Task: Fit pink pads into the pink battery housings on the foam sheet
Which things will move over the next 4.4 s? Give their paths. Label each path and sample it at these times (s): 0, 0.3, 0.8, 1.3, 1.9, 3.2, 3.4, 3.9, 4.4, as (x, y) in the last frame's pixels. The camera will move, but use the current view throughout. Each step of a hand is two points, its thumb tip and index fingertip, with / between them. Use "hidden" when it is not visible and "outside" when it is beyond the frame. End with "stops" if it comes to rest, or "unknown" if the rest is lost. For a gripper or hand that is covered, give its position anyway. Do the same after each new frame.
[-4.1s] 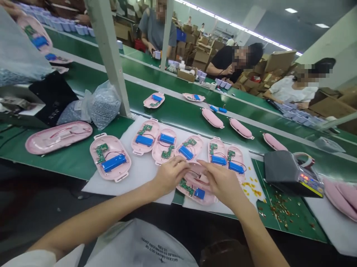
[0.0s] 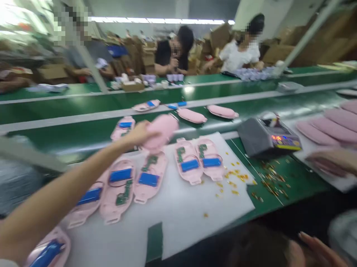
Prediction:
pink battery housing: (161, 136) (161, 134) (163, 130) (164, 127) stops
pink battery housing: (123, 128) hidden hidden hidden (157, 251) (167, 239) stops
pink pad with wires: hidden hidden hidden outside (206, 219) (194, 217) (191, 221) (167, 221) (165, 220)

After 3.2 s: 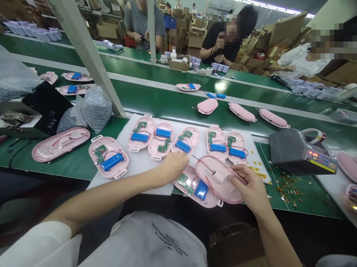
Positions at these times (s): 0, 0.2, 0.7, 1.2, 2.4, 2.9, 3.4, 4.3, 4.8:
pink pad with wires: (220, 179) (218, 179) (204, 170) (203, 169) hidden (196, 163) (184, 161) (187, 162) (186, 154)
left hand: (177, 163)/(180, 168) (177, 163)/(179, 171) (187, 162)/(189, 165) (188, 162)/(186, 155) unknown
right hand: (227, 175)/(230, 171) (225, 176)/(227, 173) (212, 167)/(208, 165) (210, 162)/(210, 161) (325, 173)/(306, 175) (305, 169)/(305, 175) (184, 157)/(187, 160) (188, 150)/(191, 148) (326, 168)/(307, 173)

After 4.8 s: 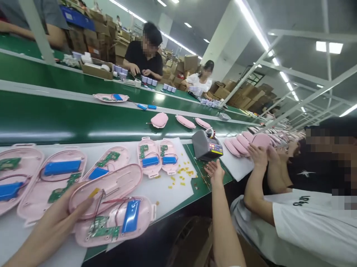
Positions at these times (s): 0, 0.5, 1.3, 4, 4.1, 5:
pink pad with wires: (106, 191) (117, 184) (118, 184) (143, 118) stops
pink battery housing: (149, 156) (149, 156) (149, 156) hidden hidden (122, 228)
pink pad with wires: hidden hidden hidden outside outside (117, 205)
left hand: (92, 197)/(92, 179) (91, 197)/(95, 179) (81, 211)/(92, 189) unknown
right hand: (218, 158)/(213, 163) (188, 164)/(188, 166) (99, 189)/(101, 179) outside outside/(240, 263) (122, 200)/(131, 184)

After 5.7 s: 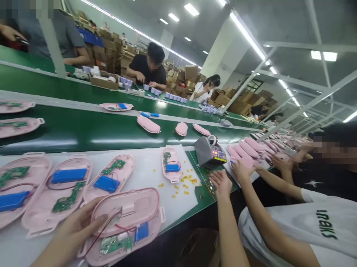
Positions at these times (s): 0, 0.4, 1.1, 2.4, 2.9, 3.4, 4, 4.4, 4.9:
pink pad with wires: (126, 209) (124, 212) (129, 206) hidden hidden (133, 132) stops
pink battery housing: (171, 164) (171, 164) (171, 164) (171, 164) (161, 182) (144, 211) (135, 223) stops
pink pad with wires: hidden hidden hidden hidden hidden (216, 233) (151, 194) (153, 193) (133, 194)
left hand: (110, 213)/(113, 205) (111, 212)/(112, 201) (98, 228)/(111, 208) unknown
right hand: (220, 168)/(216, 173) (213, 174)/(210, 179) (109, 210)/(114, 209) unknown

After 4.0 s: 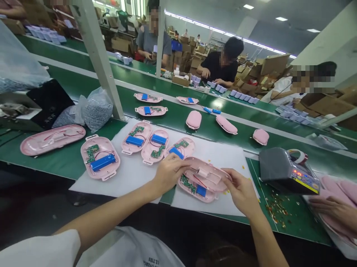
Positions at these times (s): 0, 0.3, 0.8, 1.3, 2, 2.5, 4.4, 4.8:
pink battery housing: (196, 188) (196, 188) (196, 188) (196, 188) (196, 188) (196, 188) hidden (203, 127)
pink pad with wires: (206, 174) (209, 174) (192, 166) (195, 166) (196, 167) (188, 168) hidden (202, 118)
pink battery housing: (151, 111) (151, 111) (151, 111) (151, 111) (151, 111) (151, 111) (151, 111) (174, 115)
left hand: (188, 166)/(190, 166) (191, 166)/(188, 168) (191, 166)/(185, 157) (190, 162)/(186, 163) stops
right hand: (222, 177)/(218, 174) (222, 176)/(219, 173) (188, 162)/(191, 163) (311, 189)/(292, 194) (264, 173)/(261, 178) (186, 162)/(187, 165) unknown

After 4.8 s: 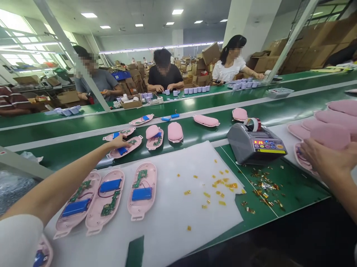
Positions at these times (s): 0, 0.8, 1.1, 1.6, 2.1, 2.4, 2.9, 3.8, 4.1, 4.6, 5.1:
pink battery housing: (126, 147) (128, 255) (129, 263) outside stops
pink pad with wires: hidden hidden hidden (139, 240) (112, 224) (104, 234) (101, 231) (103, 235) (98, 228) hidden hidden
left hand: (133, 145)/(128, 141) (117, 263)/(111, 231) (103, 266)/(109, 246) (108, 232)/(114, 234) (69, 263)/(78, 261) (76, 252)/(81, 252) (73, 248)/(74, 244) (84, 242)/(82, 230) (85, 243)/(94, 237) unknown

